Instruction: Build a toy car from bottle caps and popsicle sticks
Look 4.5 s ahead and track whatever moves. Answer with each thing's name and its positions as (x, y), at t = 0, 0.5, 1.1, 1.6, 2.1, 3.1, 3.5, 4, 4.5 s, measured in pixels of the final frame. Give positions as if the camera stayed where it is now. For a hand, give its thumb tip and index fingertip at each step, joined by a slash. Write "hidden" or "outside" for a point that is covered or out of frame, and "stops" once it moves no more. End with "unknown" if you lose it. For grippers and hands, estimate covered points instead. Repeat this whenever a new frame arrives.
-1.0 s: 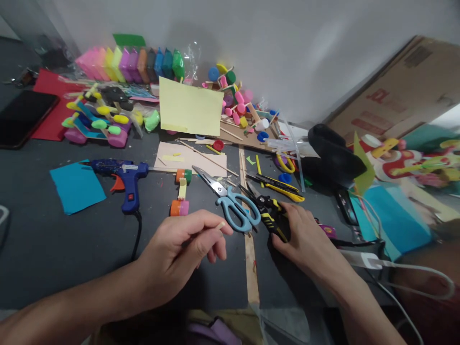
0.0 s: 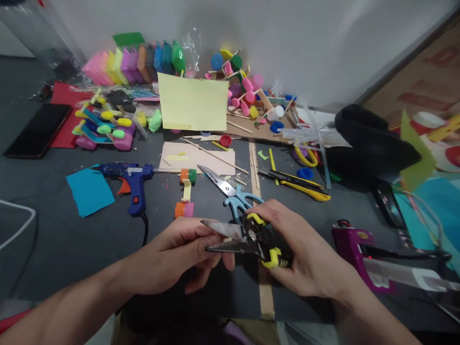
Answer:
black and yellow snips: (259, 237) (265, 235) (261, 245) (263, 244) (262, 244) (264, 239) (271, 233) (261, 240) (269, 232)
small wooden stick piece: (226, 240) (225, 238) (224, 241) (226, 245) (223, 239) (220, 229) (220, 226) (218, 228) (218, 223)
left hand: (220, 234)/(230, 267) (226, 235)/(225, 269) (226, 235)/(230, 268) (228, 240)/(225, 268) (224, 238)/(222, 267) (218, 226)/(220, 247) (222, 226)/(229, 238) (213, 226)/(220, 239) (215, 225)/(229, 227)
right hand: (265, 247)/(245, 219) (265, 243)/(252, 225) (264, 252)/(251, 229) (271, 245)/(258, 235) (264, 248)/(252, 233) (266, 245)/(257, 230) (270, 242)/(261, 226) (265, 247)/(254, 232) (266, 238)/(258, 218)

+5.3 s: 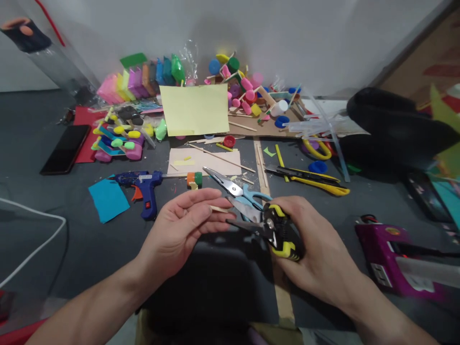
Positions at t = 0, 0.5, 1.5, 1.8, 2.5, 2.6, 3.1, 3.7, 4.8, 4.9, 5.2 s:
black and yellow snips: (276, 229) (265, 225) (273, 225) (269, 234) (267, 238) (267, 238) (268, 237) (269, 236) (269, 237) stops
small wooden stick piece: (218, 209) (223, 216) (245, 242) (227, 225) (228, 228) (228, 228) (228, 226) (226, 224) (227, 225) (228, 227) (229, 229)
left hand: (220, 203)/(222, 195) (219, 204)/(225, 202) (249, 239)/(247, 246) (230, 222)/(230, 231) (228, 222)/(221, 247) (228, 222)/(220, 248) (228, 222)/(224, 243) (228, 220)/(233, 236) (226, 221)/(230, 239) stops
right hand: (275, 236)/(267, 212) (273, 231)/(267, 206) (256, 235)/(262, 211) (263, 240)/(259, 218) (265, 244)/(262, 231) (267, 243)/(265, 234) (269, 242)/(265, 229) (268, 241)/(266, 233) (266, 241)/(266, 234) (266, 243)/(267, 234) (264, 248)/(265, 240)

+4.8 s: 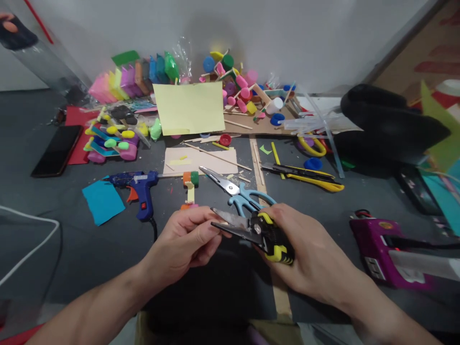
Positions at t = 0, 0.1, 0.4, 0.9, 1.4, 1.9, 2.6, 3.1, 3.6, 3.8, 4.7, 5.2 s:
black and yellow snips: (265, 235) (265, 236) (265, 238) (266, 237) (268, 236) (270, 235) (268, 237) (267, 234) (268, 236) (268, 236) (294, 191) (281, 181)
left hand: (221, 220)/(226, 238) (221, 221)/(225, 241) (221, 221)/(226, 241) (225, 222)/(229, 239) (224, 223)/(227, 241) (224, 220)/(223, 231) (224, 224)/(225, 236) (222, 222)/(216, 225) (223, 223)/(220, 232) (224, 224)/(220, 234) (232, 224)/(226, 231) (235, 226)/(227, 232)
right hand: (262, 239)/(262, 231) (262, 240)/(262, 232) (260, 246)/(261, 238) (271, 240)/(264, 236) (269, 242)/(264, 235) (267, 240)/(263, 231) (275, 240)/(269, 236) (264, 240)/(265, 231) (268, 242)/(264, 234) (274, 240)/(269, 236) (287, 200)/(304, 195) (281, 190)/(280, 188)

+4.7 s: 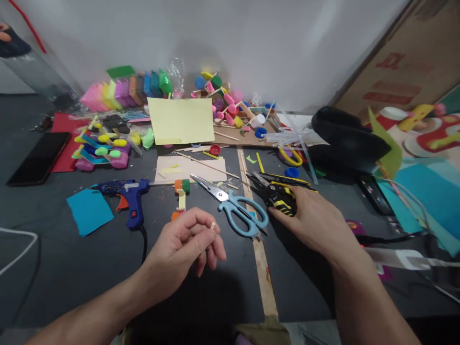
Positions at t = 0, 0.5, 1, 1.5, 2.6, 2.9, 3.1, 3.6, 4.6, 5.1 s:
black and yellow snips: (277, 196) (264, 188) (264, 188) (264, 188) (291, 208) (251, 229) (246, 229) stops
small wooden stick piece: (213, 226) (212, 224) (201, 218) (211, 224) (209, 235) (208, 227) (205, 222) (208, 222) (210, 226) (207, 222)
left hand: (220, 227)/(215, 234) (223, 228)/(216, 235) (215, 222)/(211, 222) (217, 223)/(209, 231) (209, 232)/(210, 241) (210, 228)/(206, 230) (204, 220)/(202, 228) (209, 219)/(202, 227) (211, 222)/(203, 229) (207, 217)/(204, 228)
right hand: (271, 205)/(285, 200) (265, 195)/(264, 194) (223, 181)/(225, 175) (215, 222)/(213, 227) (292, 221)/(290, 197) (263, 242)/(247, 214) (255, 239)/(241, 215) (252, 239)/(243, 219) (254, 240)/(247, 227) (254, 243)/(243, 226)

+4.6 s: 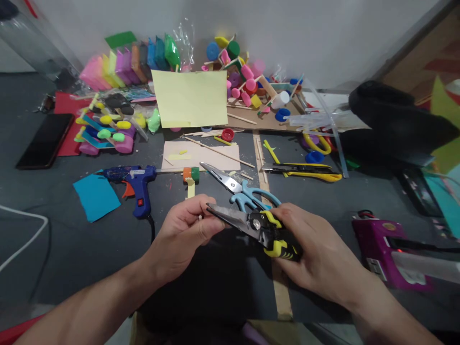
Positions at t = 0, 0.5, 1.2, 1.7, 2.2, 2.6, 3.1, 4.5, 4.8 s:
black and yellow snips: (264, 229) (266, 230) (267, 231) (269, 228) (271, 225) (276, 223) (274, 220) (397, 175) (404, 173)
small wooden stick piece: (225, 223) (221, 219) (221, 219) (222, 219) (220, 216) (216, 207) (212, 210) hidden hidden
left hand: (227, 219)/(216, 226) (222, 214)/(218, 224) (223, 213)/(223, 226) (224, 212)/(224, 224) (219, 214)/(220, 215) (214, 209)/(214, 210) (212, 211)/(209, 211) (269, 143)/(264, 141) (266, 148)/(261, 142)
right hand: (273, 239)/(266, 225) (272, 242)/(261, 223) (273, 242)/(263, 220) (277, 238)/(272, 227) (275, 235)/(269, 213) (277, 233)/(271, 213) (275, 230)/(270, 211) (349, 193)/(339, 184) (353, 192)/(343, 185)

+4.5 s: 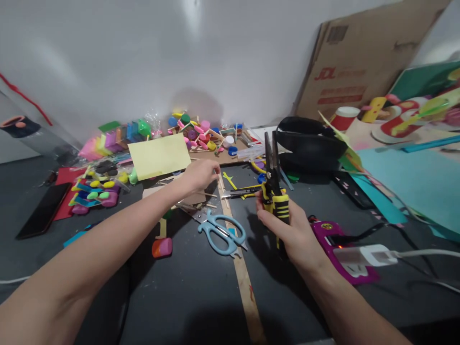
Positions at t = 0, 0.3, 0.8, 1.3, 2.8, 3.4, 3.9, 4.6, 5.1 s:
black and yellow snips: (275, 190) (277, 188) (274, 189) (267, 192) (223, 245) (224, 248) (228, 245) (224, 249) (225, 251)
left hand: (222, 175)/(219, 174) (222, 179)/(219, 174) (223, 187)/(221, 182) (225, 183)/(220, 186) (178, 235)/(173, 246) (177, 233)/(173, 241) (177, 232)/(175, 241) (179, 234)/(171, 242) (175, 231)/(174, 240)
right hand: (258, 207)/(257, 201) (260, 206)/(259, 201) (256, 207)/(257, 204) (252, 210)/(254, 206) (229, 253)/(222, 246) (229, 259)/(221, 249) (229, 257)/(222, 244) (230, 255)/(228, 255) (231, 263)/(226, 256)

